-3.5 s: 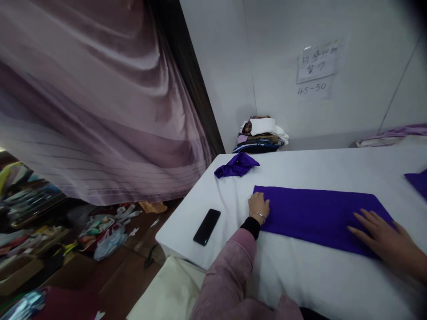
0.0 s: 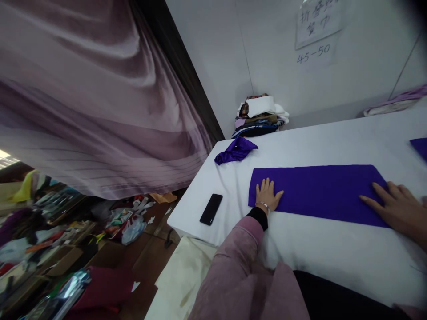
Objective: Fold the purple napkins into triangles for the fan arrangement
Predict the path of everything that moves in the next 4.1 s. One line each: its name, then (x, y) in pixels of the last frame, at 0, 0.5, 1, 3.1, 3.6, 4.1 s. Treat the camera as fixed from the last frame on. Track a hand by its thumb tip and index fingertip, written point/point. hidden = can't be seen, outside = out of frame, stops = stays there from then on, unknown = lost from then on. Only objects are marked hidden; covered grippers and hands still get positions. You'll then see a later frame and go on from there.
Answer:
left hand: (282, 191)/(273, 181) (253, 187)/(244, 182) (283, 192)/(273, 182) (258, 191)/(249, 184) (267, 184)/(260, 176) (278, 177)/(269, 170)

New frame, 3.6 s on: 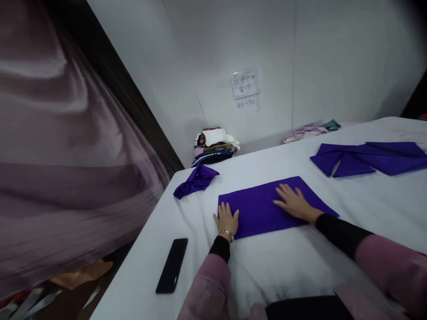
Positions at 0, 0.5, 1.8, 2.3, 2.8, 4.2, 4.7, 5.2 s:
left hand: (236, 211)/(227, 204) (243, 200)/(235, 195) (231, 197)/(222, 194) (244, 212)/(234, 202) (243, 212)/(233, 203) (242, 212)/(233, 203) (239, 208)/(231, 201) (240, 209)/(230, 201)
right hand: (275, 201)/(276, 189) (259, 196)/(259, 187) unknown

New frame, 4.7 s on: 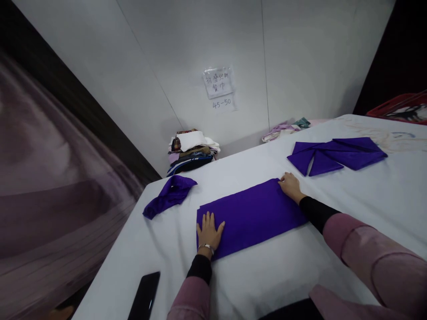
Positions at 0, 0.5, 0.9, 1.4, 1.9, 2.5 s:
right hand: (280, 181)/(280, 182) (273, 183)/(272, 177) (250, 201)/(251, 190) (257, 221)/(255, 203) (290, 210)/(292, 194) (272, 216)/(272, 199)

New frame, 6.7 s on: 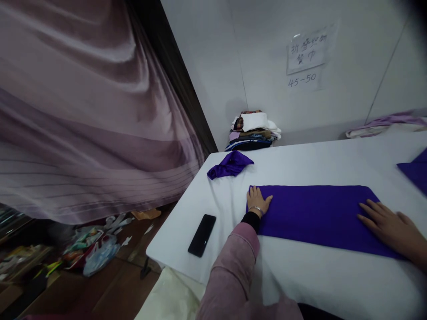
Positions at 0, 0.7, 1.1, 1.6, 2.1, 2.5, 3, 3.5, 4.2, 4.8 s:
left hand: (270, 195)/(258, 188) (264, 193)/(253, 186) (264, 193)/(255, 186) (264, 193)/(256, 186) (264, 194)/(256, 186) (263, 197)/(256, 188) (264, 205)/(257, 195) stops

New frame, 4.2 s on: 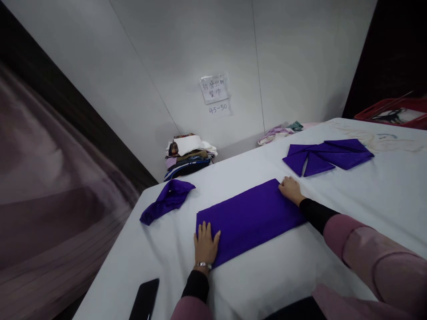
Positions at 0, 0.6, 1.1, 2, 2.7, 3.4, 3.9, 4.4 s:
left hand: (217, 232)/(209, 223) (217, 233)/(209, 223) (217, 233)/(209, 223) (221, 232)/(211, 223) (253, 236)/(238, 222) (219, 241)/(207, 233) (235, 214)/(228, 205) (226, 213)/(218, 206)
right hand: (281, 185)/(280, 188) (237, 241)/(234, 220) (282, 221)/(281, 203) (291, 223)/(284, 216) unknown

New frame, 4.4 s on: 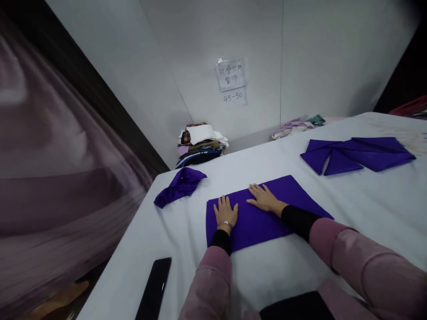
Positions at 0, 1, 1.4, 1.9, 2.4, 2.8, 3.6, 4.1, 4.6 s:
flat folded purple napkin: (259, 214) (259, 214) (259, 214) (263, 217) (273, 219) (284, 211) (294, 204) (289, 203) (288, 203)
left hand: (236, 204)/(228, 197) (237, 204)/(226, 198) (207, 211)/(200, 209) (212, 227)/(206, 227) (219, 215)/(211, 221) (254, 190)/(245, 194) (279, 209)/(280, 207) (285, 228)/(276, 214) (284, 232)/(276, 215)
right hand: (248, 200)/(248, 189) (263, 202)/(262, 189) (263, 201)/(262, 189) (264, 223)/(259, 208) (255, 235)/(248, 217) (267, 214)/(259, 206) (308, 198)/(298, 196) (311, 201)/(302, 190) (313, 208)/(312, 193)

